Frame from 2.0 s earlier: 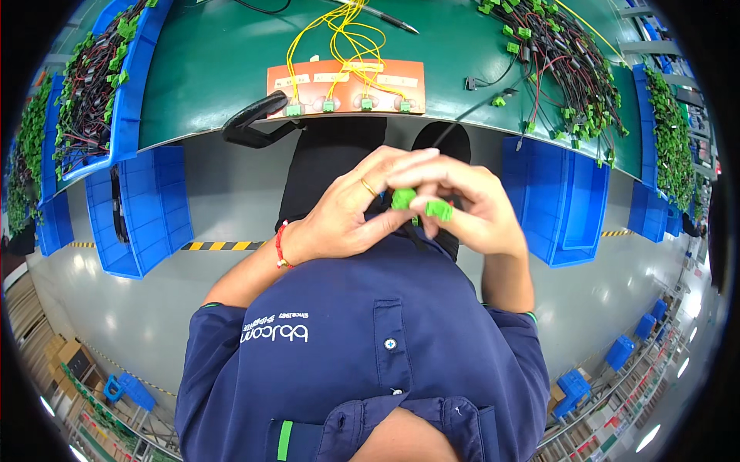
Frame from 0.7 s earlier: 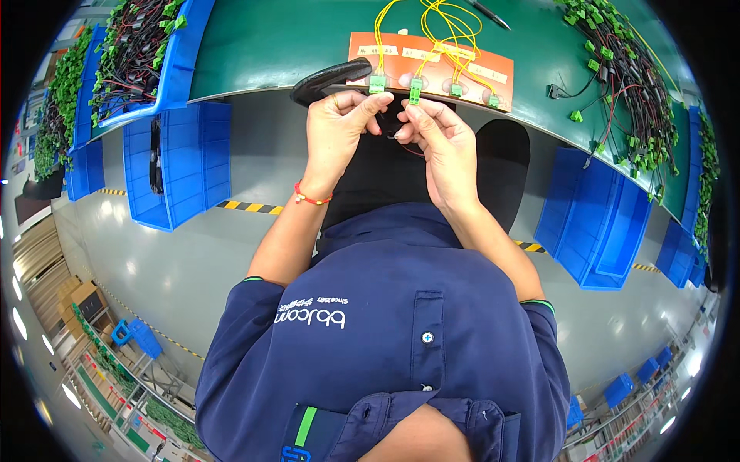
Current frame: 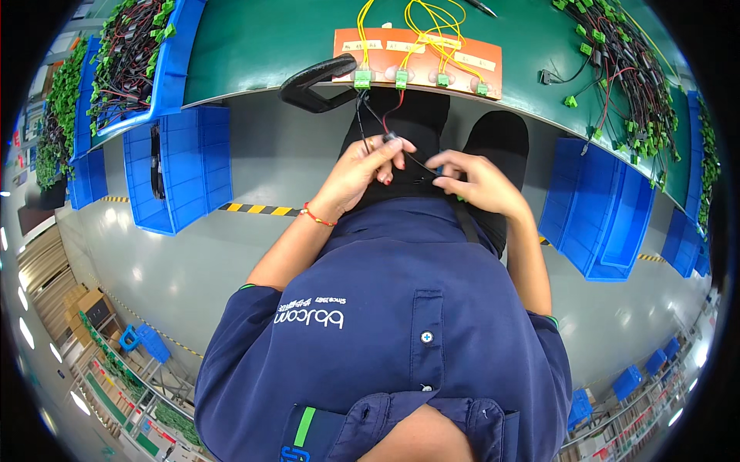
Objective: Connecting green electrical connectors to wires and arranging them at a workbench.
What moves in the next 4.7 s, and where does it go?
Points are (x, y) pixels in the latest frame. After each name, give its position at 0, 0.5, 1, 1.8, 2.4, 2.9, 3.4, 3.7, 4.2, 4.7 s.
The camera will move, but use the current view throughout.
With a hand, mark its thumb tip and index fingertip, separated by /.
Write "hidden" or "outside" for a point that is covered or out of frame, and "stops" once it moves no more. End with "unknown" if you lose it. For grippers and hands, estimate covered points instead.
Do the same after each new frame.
red and black wire harness with green connectors: (394, 141) (413, 131) (409, 121) (416, 132) (421, 138) (422, 138) (422, 138) (421, 139) (416, 146) (407, 142)
left hand: (397, 141)/(412, 150) (443, 170)/(451, 129) (433, 194)/(451, 188) (443, 138)/(457, 150) (437, 103)/(449, 113) (430, 98)/(437, 120) (428, 93)/(426, 111) (434, 92)/(429, 104) (396, 137)/(398, 107) (409, 176)/(416, 181)
right hand: (440, 186)/(435, 171) (454, 161)/(443, 139) (461, 133)/(445, 112) (492, 125)/(467, 103) (481, 119)/(467, 115) (500, 140)/(482, 120) (479, 113)/(462, 111) (477, 113)/(466, 124) (472, 108)/(463, 119) (473, 107)/(464, 115)

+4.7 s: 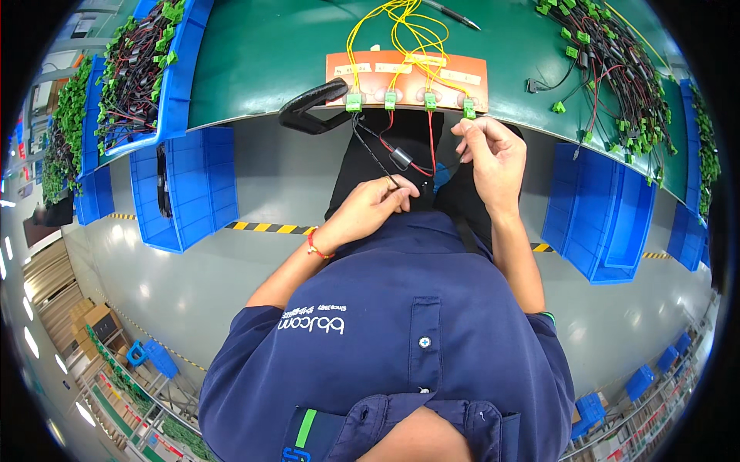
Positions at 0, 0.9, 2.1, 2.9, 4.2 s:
red and black wire harness with green connectors: (402, 159) (401, 148) (402, 229) (394, 201) (386, 177)
left hand: (406, 192)/(414, 196) (381, 153)/(391, 156) (388, 173)/(400, 188) (390, 155)/(412, 172) (419, 150)/(430, 131)
right hand: (463, 121)/(455, 130) (460, 163)/(441, 169) (477, 212)/(467, 189) unknown

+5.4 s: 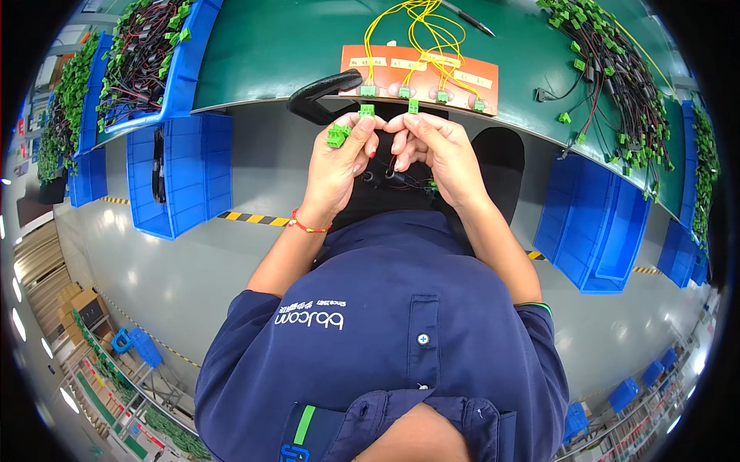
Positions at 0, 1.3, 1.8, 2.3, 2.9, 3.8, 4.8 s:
red and black wire harness with green connectors: (364, 171) (371, 181) (397, 197) (392, 193) (411, 187) (408, 183) (398, 186)
red and black wire harness with green connectors: (393, 171) (396, 150) (409, 163) (428, 157) (442, 152) (433, 143) (424, 163)
left hand: (366, 117)/(383, 123) (391, 142)/(391, 136) (408, 166)/(418, 161) (413, 165)/(428, 159) (441, 150)/(447, 152) (436, 145)/(437, 150) (409, 139)/(408, 140)
right hand: (413, 116)/(391, 129) (411, 110)/(393, 112) (454, 179)/(451, 173) (469, 161)/(458, 145) (462, 164)/(459, 138) (450, 129)/(428, 123) (446, 125)/(427, 140)

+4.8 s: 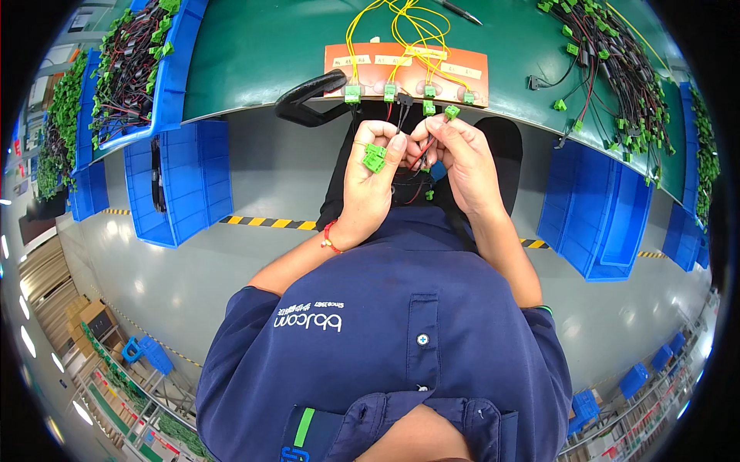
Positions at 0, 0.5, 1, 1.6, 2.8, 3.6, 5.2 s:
red and black wire harness with green connectors: (416, 159) (415, 160) (412, 158) (418, 160) (395, 168) (397, 155) (425, 141)
left hand: (400, 136)/(399, 137) (406, 139)/(405, 140) (401, 149)/(400, 147) (405, 152)/(405, 150) (380, 153)/(378, 150) (381, 155)/(381, 152) (416, 166)/(413, 166)
right hand: (436, 119)/(418, 136) (435, 118)/(414, 130) (424, 110)/(407, 136) (429, 112)/(423, 139) (429, 111)/(431, 144) (421, 120)/(422, 143) (432, 145)/(428, 120)

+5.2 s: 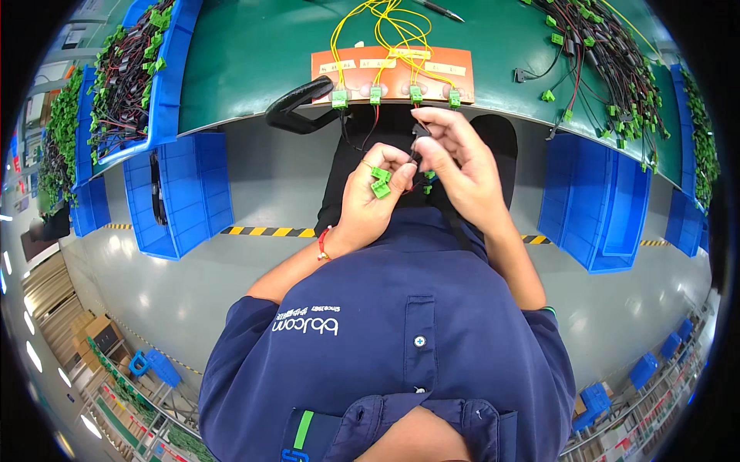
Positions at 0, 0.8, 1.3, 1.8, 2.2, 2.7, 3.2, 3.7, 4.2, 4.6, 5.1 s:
red and black wire harness with green connectors: (393, 194) (360, 171) (362, 168) (378, 178) (378, 192) (379, 190) (381, 185) (373, 191) (399, 187) (379, 189) (355, 166)
red and black wire harness with green connectors: (416, 141) (380, 143) (388, 155) (396, 157) (393, 189) (388, 183) (388, 179) (385, 186) (410, 183) (393, 185) (387, 153)
red and black wire harness with green connectors: hidden hidden hidden hidden hidden hidden hidden (579, 49) (633, 58) outside (422, 174)
left hand: (409, 166)/(406, 166) (330, 126)/(348, 127) (347, 120)/(379, 122) (359, 118)/(377, 133) (354, 143)/(379, 151) (385, 156)/(394, 154) (384, 140)/(403, 145) (381, 156)/(395, 154) (416, 158)/(428, 152) (375, 150)/(392, 136) (372, 135)/(384, 127)
right hand: (423, 144)/(418, 120) (480, 133)/(482, 121) (465, 138)/(465, 133) (430, 120)/(409, 139) (448, 179)/(440, 171) (574, 48)/(582, 40) (593, 51)/(605, 34) (581, 38)/(585, 37) (643, 42)/(636, 35) (553, 26)/(573, 17) (390, 176)/(396, 133)

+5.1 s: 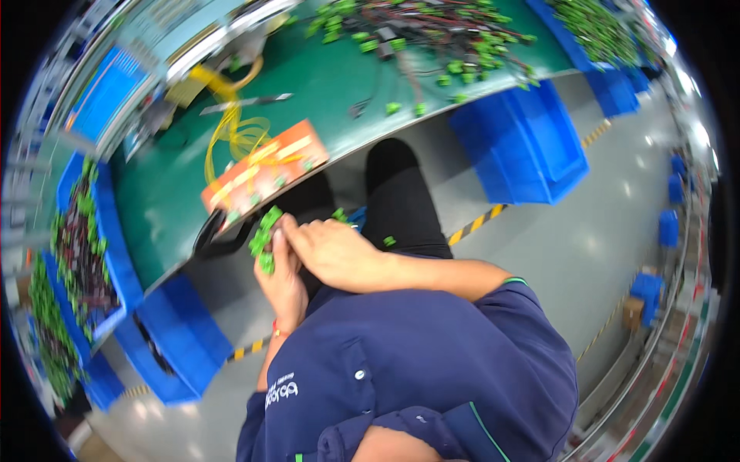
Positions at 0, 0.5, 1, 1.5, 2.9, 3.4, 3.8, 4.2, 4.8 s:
red and black wire harness with green connectors: (277, 261) (279, 268) (271, 265) (255, 255) (301, 272) stops
red and black wire harness with green connectors: (295, 237) (289, 259) (277, 256) (266, 248) (307, 262) (305, 263) (305, 262) (312, 264) (310, 269)
red and black wire harness with green connectors: (330, 237) (301, 251) (281, 249) (277, 245) (292, 247) (295, 254) (298, 253) (303, 251) (305, 261)
left hand: (275, 230)/(282, 218) (272, 238)/(282, 238) (245, 234)/(258, 230) (248, 225)/(254, 218) (315, 256)/(314, 265) (316, 260)/(308, 256) (316, 261)/(316, 265) (317, 256)/(325, 251) (320, 261)/(327, 256)
right hand: (306, 253)/(291, 219) (277, 231)/(273, 222) (274, 222)/(267, 227) (270, 215)/(274, 237) (271, 213)/(269, 236) (269, 213)/(268, 239) (269, 212)/(270, 239) (271, 203)/(269, 227) (352, 191)/(331, 203)

